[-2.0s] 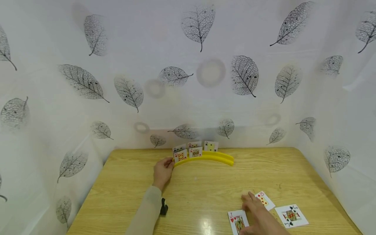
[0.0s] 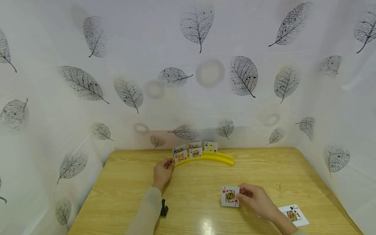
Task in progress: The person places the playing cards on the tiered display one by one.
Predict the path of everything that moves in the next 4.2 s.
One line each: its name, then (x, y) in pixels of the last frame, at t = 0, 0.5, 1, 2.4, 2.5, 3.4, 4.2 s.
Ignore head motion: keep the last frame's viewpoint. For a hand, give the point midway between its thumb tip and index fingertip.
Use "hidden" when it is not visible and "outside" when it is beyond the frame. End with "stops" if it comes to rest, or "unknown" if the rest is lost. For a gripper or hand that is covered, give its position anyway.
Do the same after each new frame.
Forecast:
jack of hearts playing card: (230, 196) (228, 177) (224, 165) (214, 153) stops
right hand: (234, 194) (232, 176) (229, 166) (218, 153) stops

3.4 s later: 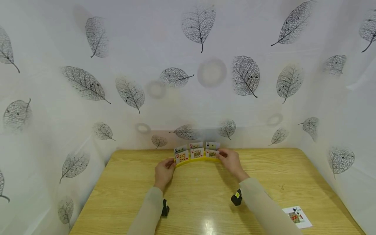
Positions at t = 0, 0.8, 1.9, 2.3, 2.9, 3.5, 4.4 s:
right hand: (216, 154) (217, 154) (232, 163) (242, 173) (254, 190) (261, 200) (264, 205)

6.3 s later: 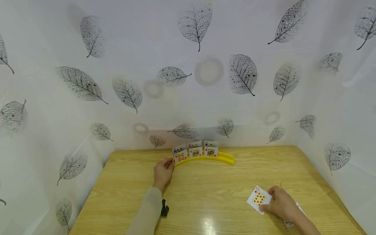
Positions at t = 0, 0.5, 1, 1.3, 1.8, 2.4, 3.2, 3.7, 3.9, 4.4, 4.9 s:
ten of diamonds playing card: (260, 200) (258, 198) (258, 198) (258, 197) (253, 186) (244, 171) (234, 153) (231, 149) stops
right hand: (264, 201) (262, 198) (262, 197) (263, 193) (256, 187) (248, 175) (239, 156) (237, 153) stops

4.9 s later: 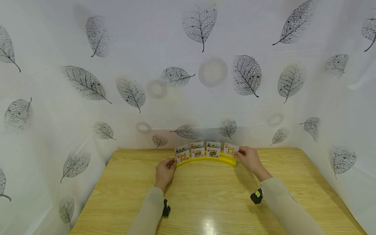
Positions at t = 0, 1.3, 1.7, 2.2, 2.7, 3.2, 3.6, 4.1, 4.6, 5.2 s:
right hand: (237, 155) (245, 155) (261, 166) (281, 183) (293, 198) (294, 209) stops

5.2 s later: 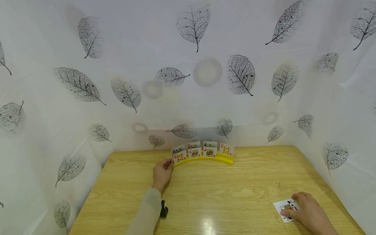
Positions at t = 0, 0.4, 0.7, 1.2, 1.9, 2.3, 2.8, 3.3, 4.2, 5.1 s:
black-suit face playing card: (288, 210) (288, 210) (288, 209) (288, 208) (283, 194) (274, 186) (255, 174) (245, 163) (231, 156) (226, 156)
right hand: (287, 205) (287, 206) (287, 206) (286, 204) (282, 189) (277, 180) (256, 173) (246, 162) (234, 154) (228, 154)

